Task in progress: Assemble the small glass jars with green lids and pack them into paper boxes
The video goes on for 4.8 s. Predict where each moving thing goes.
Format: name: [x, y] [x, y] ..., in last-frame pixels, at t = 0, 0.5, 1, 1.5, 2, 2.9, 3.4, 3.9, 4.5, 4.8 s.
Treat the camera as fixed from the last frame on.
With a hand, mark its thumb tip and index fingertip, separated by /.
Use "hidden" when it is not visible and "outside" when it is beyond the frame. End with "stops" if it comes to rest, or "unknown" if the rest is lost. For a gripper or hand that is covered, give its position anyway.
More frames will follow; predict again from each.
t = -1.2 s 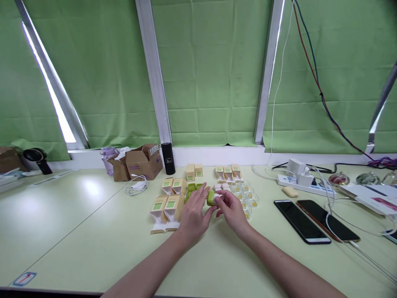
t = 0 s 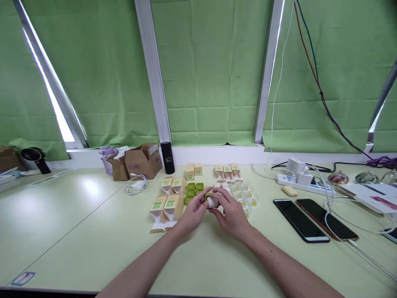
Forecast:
white plastic insert: [212, 202] [212, 202] [212, 202] [212, 202] [210, 202] [210, 201] [210, 201] [210, 200] [217, 191] hidden
right hand: [214, 206]/[209, 196] [214, 205]/[207, 197] [215, 205]/[207, 195] [215, 206]/[208, 195] [216, 206]/[208, 199] [216, 206]/[208, 200] [215, 208]/[208, 195] [215, 206]/[211, 194] [218, 194]/[217, 190] [218, 192]/[216, 193]

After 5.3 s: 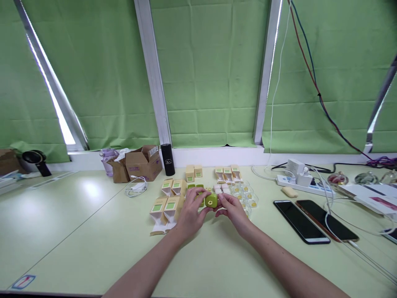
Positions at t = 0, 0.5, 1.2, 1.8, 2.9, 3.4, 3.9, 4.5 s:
green lid: [211, 201] [210, 197] [198, 190] [199, 191] [197, 190] [200, 191] [203, 193] [206, 194]
white plastic insert: hidden hidden [204, 191] [204, 191] [202, 190] [206, 194] [208, 197] [210, 199]
small glass jar: [246, 213] [246, 213] [246, 213] [241, 217] [215, 203] stops
left hand: [208, 205]/[211, 194] [212, 203]/[209, 191] [199, 190]/[202, 198] [199, 190]/[201, 198] [199, 190]/[199, 197] [204, 193]/[204, 194] [206, 195]/[206, 195] [208, 197]/[208, 197]
right hand: [218, 194]/[214, 201] [220, 193]/[217, 201] [233, 186]/[231, 189] [248, 223]/[245, 224] [211, 206]/[216, 196] [209, 208]/[212, 196] stops

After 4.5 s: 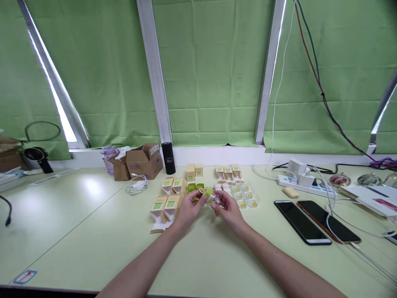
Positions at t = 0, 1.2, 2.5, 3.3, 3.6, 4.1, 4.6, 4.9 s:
green lid: [207, 193] [208, 194] [209, 198] [209, 198] [210, 197] [211, 196] [212, 195] [218, 193]
left hand: [209, 196]/[209, 196] [211, 198]/[211, 197] [210, 200]/[209, 195] [210, 199]/[209, 194] [207, 196]/[208, 192] [213, 204]/[209, 192] [211, 204]/[206, 188] [207, 199]/[205, 190]
right hand: [211, 204]/[213, 194] [210, 206]/[213, 195] [208, 209]/[212, 196] [208, 207]/[212, 195] [209, 205]/[213, 192] [213, 199]/[214, 192] [219, 195]/[216, 190] [224, 192]/[220, 191]

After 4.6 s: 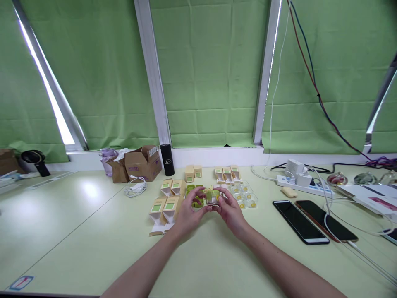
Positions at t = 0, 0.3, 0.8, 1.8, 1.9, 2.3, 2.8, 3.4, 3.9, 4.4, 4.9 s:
green lid: [210, 196] [216, 195] [212, 195] [204, 197] [205, 198] [211, 208] [212, 211] stops
small glass jar: [214, 197] [218, 196] [215, 198] [209, 197] [210, 198] [211, 213] [212, 217] [212, 219] stops
tan paper box with green label: [218, 174] [218, 174] [218, 174] [218, 174] [218, 174] [218, 174] [218, 174] [218, 174] [217, 172] [214, 169] [194, 175]
left hand: [210, 205]/[205, 190] [206, 201]/[204, 192] [207, 200]/[204, 191] [207, 204]/[206, 192] [207, 204]/[207, 193] [213, 215]/[214, 204] [215, 220]/[216, 208] [214, 222]/[216, 211] [214, 222]/[216, 208] [206, 202]/[209, 197] [190, 187]/[200, 186]
right hand: [218, 196]/[215, 191] [223, 194]/[219, 192] [219, 197]/[220, 187] [219, 199]/[223, 188] [221, 197]/[225, 188] [222, 195]/[224, 192] [225, 191]/[226, 190] [224, 184]/[219, 185] [218, 183]/[220, 186] [220, 181]/[214, 175] [217, 203]/[206, 199]

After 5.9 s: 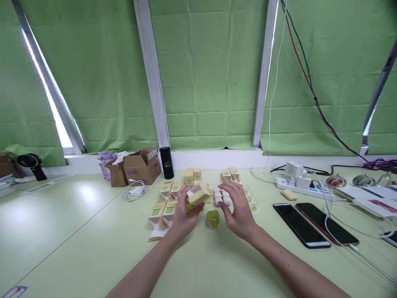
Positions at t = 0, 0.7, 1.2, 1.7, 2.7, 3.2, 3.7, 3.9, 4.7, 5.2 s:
tan paper box with green label: [199, 195] [210, 206] [210, 207] [199, 192] [209, 197] stops
left hand: [202, 201]/[196, 188] [203, 208]/[204, 204] [205, 212]/[204, 204] [201, 204]/[194, 188] [204, 198]/[198, 190] [202, 200]/[199, 191] [208, 209]/[207, 194] [208, 207]/[206, 195] stops
right hand: [222, 202]/[218, 188] [224, 207]/[212, 197] [224, 208]/[219, 192] [222, 208]/[220, 192] [221, 207]/[211, 196] [220, 204]/[211, 195] [219, 205]/[213, 194] [218, 206]/[212, 193] stops

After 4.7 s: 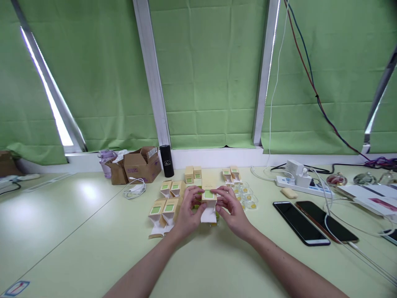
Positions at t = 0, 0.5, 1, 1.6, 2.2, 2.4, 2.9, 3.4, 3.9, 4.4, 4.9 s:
left hand: [206, 202]/[205, 194] [207, 203]/[205, 194] [207, 203]/[205, 194] [207, 211]/[207, 189] [211, 213]/[206, 188] [209, 209]/[204, 189] [206, 204]/[201, 189] stops
right hand: [215, 205]/[211, 192] [215, 203]/[211, 193] [216, 201]/[211, 192] [217, 197]/[214, 189] [215, 198]/[213, 189] [216, 198]/[211, 190] [216, 200]/[208, 191] [215, 202]/[208, 192] [213, 205]/[208, 193] [213, 205]/[210, 192] [214, 202]/[210, 192]

